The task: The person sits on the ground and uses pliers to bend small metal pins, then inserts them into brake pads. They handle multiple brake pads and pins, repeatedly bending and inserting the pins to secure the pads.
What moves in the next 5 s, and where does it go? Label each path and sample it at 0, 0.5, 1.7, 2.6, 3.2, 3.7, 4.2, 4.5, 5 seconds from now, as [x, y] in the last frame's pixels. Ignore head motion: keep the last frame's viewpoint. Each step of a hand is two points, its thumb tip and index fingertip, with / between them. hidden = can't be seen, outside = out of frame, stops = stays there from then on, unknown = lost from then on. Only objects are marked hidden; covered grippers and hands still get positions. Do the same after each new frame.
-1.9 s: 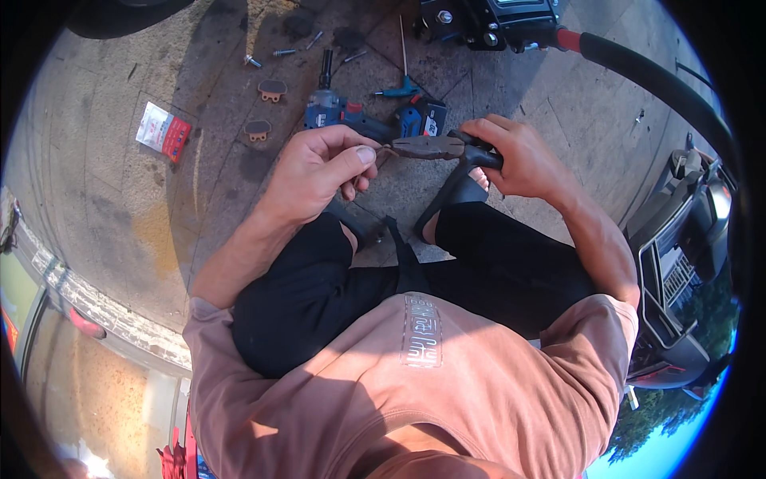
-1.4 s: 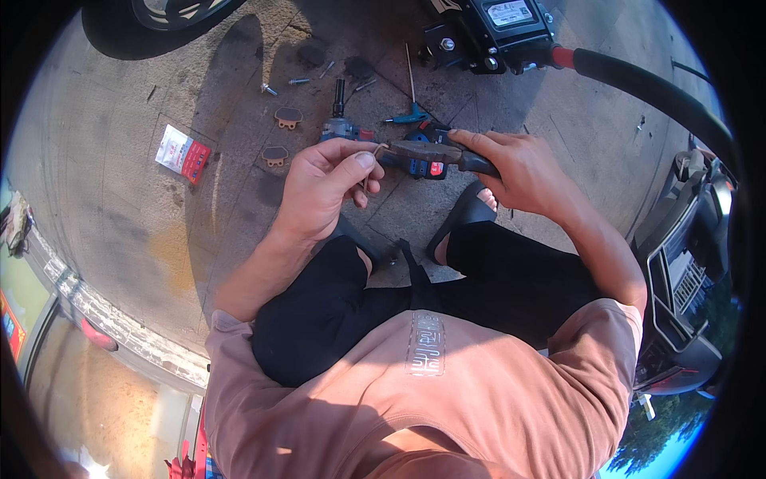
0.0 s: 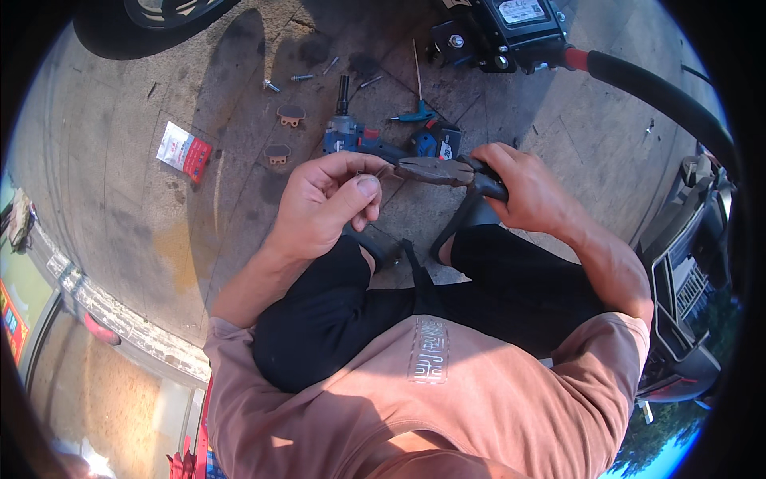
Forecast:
pliers with black handles: [467, 176] [461, 172] [469, 184] [467, 184] [465, 180] [462, 182] [448, 197] [450, 197] [458, 200]
thin bent metal spring clip: [381, 175] [381, 171] [391, 186] [388, 178] [386, 178] [385, 179] [377, 203] [380, 207] [390, 211]
left hand: [367, 182]/[382, 166] [366, 172]/[379, 167] [378, 183]/[390, 179] [373, 174]/[388, 170] [376, 176]/[388, 169] [373, 181]/[385, 175] [365, 203]/[368, 198] [369, 206]/[373, 202] [379, 210]/[380, 210]
right hand: [491, 189]/[477, 158] [488, 188]/[473, 155] [504, 194]/[481, 169] [497, 196]/[465, 161] [491, 194]/[466, 157] [489, 196]/[465, 161] [484, 204]/[456, 171] [487, 201]/[462, 173] [499, 205]/[471, 176]

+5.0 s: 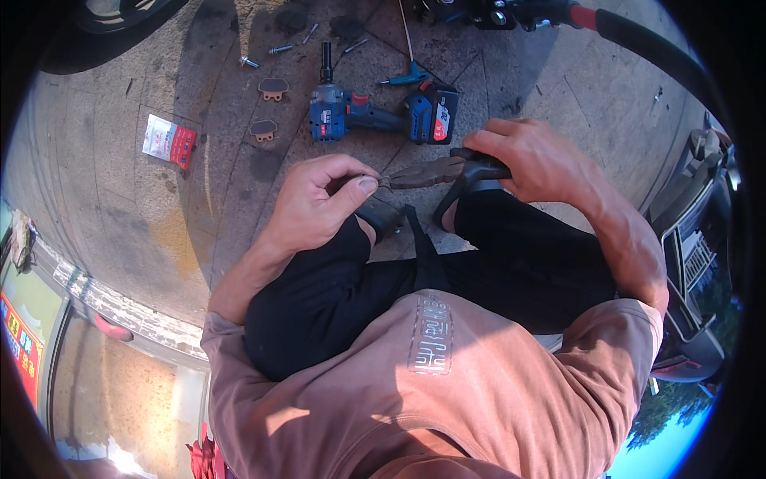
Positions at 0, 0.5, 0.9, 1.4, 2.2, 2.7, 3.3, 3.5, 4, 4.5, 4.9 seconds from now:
pliers with black handles: [457, 169] [437, 124] outside outside stops
thin bent metal spring clip: [382, 184] [309, 151] [250, 111] [192, 138] [263, 30] [520, 68] [516, 111] [515, 110] [515, 102] [503, 103] [496, 95]
copper-backed brake pad: [273, 89] [273, 89] [269, 89] [265, 89] [271, 79] [673, 193] [662, 220] [662, 226] [661, 205] [648, 199] [647, 185]
left hand: [370, 185]/[372, 184] [292, 140]/[312, 132] [228, 122]/[249, 104] [177, 152]/[187, 135] [242, 5]/outside [500, 61]/[518, 48] [520, 89]/[512, 73] [513, 85]/[509, 69] [513, 85]/[503, 66] [497, 81]/[495, 66] [483, 77]/[484, 55]
right hand: [503, 172]/[470, 142] [481, 136]/[460, 110] [352, 6]/outside [290, 87]/[280, 70] [281, 95]/[272, 75] [591, 124]/[582, 86] [558, 133]/[545, 89] [555, 131]/[542, 85] [551, 118]/[536, 76] [538, 117]/[525, 79] [531, 107]/[520, 73]

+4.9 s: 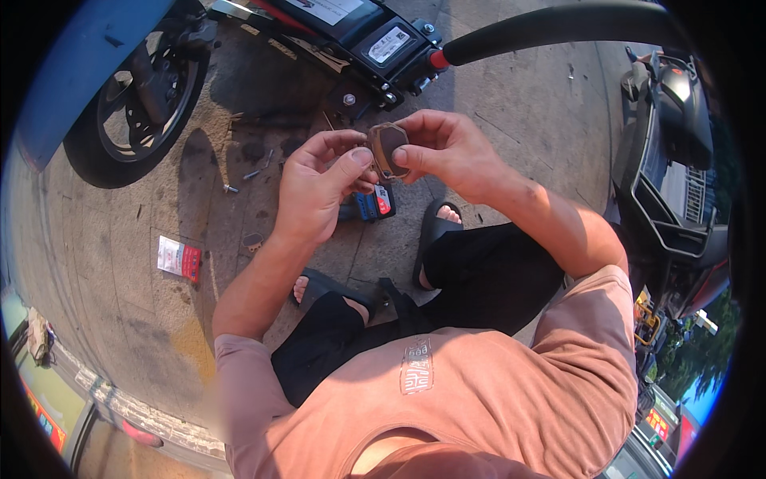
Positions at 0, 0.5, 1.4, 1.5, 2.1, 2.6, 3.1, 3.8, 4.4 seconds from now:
pliers with black handles: [270, 121] [270, 121] [270, 121] [270, 121] [311, 109] [345, 164] [341, 170] [356, 177] [380, 179]
thin bent metal spring clip: [373, 159] [359, 159] [239, 241] [240, 239] [228, 180] [267, 175] [269, 175] [282, 187] [304, 218]
copper-backed brake pad: [390, 148] [374, 151] [250, 216] stops
left hand: [358, 153]/[358, 138] [351, 166]/[351, 138] [232, 250]/[226, 232] [235, 244]/[231, 226] [218, 185]/[223, 164] [258, 183]/[259, 156] [264, 188]/[264, 162] [272, 196]/[278, 179] [285, 223]/[300, 212]
right hand: [393, 155]/[385, 137] [382, 153]/[377, 134] [252, 201]/[246, 189] [255, 180]/[246, 163] [325, 141]/[330, 147] [383, 181]/[351, 158] [385, 181]/[347, 151] [395, 188]/[366, 160] [425, 171]/[389, 153]

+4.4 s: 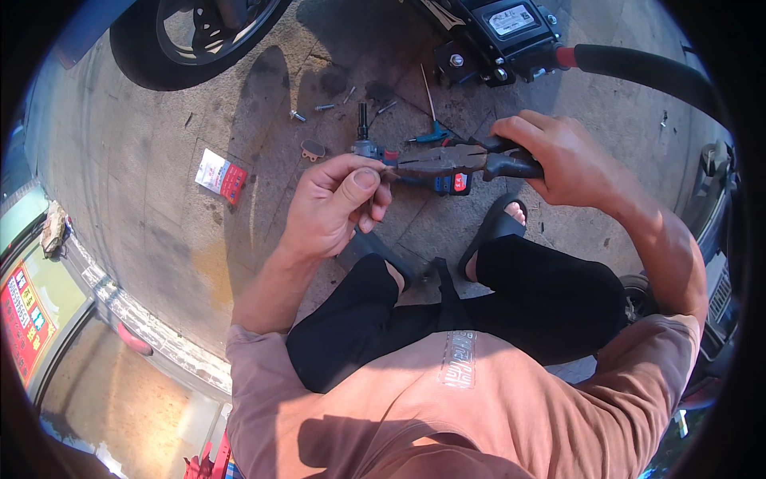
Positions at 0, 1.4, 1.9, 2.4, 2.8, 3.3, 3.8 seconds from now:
pliers with black handles: [479, 157] [461, 170] [464, 185] [464, 185] [463, 177] [465, 152] [454, 166]
thin bent metal spring clip: [388, 174] [370, 181] [381, 191] [383, 191] [389, 189] [366, 167] [362, 163]
left hand: [364, 173]/[383, 166] [351, 182]/[365, 175] [366, 194]/[370, 183] [369, 196]/[373, 184] [371, 192]/[374, 181] [351, 165]/[363, 159] [341, 169]/[359, 151]
right hand: [525, 166]/[497, 134] [510, 191]/[480, 162] [508, 193]/[477, 158] [504, 198]/[485, 165] [503, 185]/[484, 157] [509, 179]/[482, 145] [495, 180]/[463, 141]

